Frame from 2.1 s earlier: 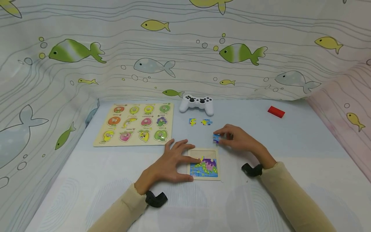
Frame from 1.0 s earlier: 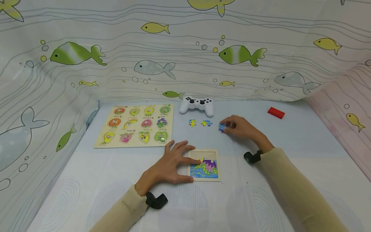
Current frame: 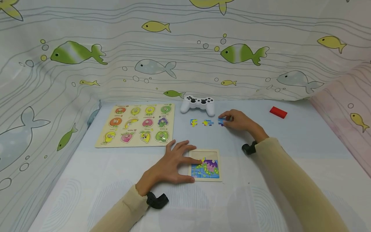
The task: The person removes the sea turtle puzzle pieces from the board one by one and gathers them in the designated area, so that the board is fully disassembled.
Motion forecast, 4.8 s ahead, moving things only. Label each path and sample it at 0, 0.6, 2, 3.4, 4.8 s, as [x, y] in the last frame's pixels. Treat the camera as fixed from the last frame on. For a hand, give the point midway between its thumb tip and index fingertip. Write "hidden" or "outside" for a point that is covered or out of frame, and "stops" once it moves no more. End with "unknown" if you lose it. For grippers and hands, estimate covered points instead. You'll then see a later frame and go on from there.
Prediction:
right hand: [219, 121] [219, 120] [222, 130] [199, 162] [197, 165]

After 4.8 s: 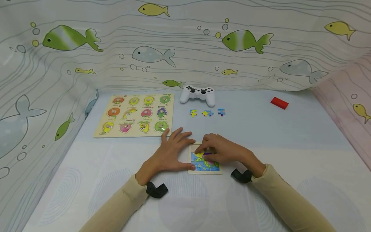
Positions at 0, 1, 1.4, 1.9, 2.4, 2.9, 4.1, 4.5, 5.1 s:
blue and yellow puzzle piece: [197, 157] [196, 157] [196, 157] [196, 156] [196, 156] [196, 155] [200, 130] [197, 127] [194, 125]
right hand: [196, 157] [196, 158] [194, 158] [194, 158] [194, 157] [195, 156] [199, 130] [196, 127] [193, 124]

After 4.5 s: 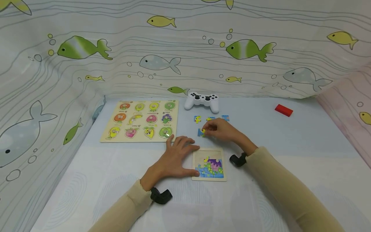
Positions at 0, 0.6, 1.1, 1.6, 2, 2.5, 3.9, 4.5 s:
right hand: [201, 133] [197, 129] [196, 131] [194, 131] [195, 131] [195, 130] [207, 152] [206, 156]

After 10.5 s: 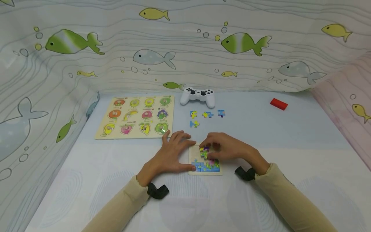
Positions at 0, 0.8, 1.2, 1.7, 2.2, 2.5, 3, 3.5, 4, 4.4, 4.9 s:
green, yellow and purple puzzle piece: [205, 153] [209, 138] [210, 132] [209, 129] [208, 128] [208, 127] stops
right hand: [201, 154] [207, 138] [207, 132] [205, 129] [205, 128] [205, 129] [203, 127] [203, 126] [204, 125] [207, 138] [207, 157]

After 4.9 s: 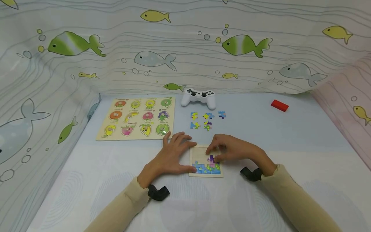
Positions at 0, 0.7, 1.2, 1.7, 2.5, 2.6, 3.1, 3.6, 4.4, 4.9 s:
purple and pink puzzle piece: [213, 159] [213, 159] [214, 160] [214, 159] [214, 160] [214, 160] [214, 159] [211, 158] [217, 140] [223, 132]
right hand: [207, 159] [208, 163] [208, 164] [209, 163] [211, 162] [211, 162] [210, 162] [209, 158] [216, 140] [222, 131]

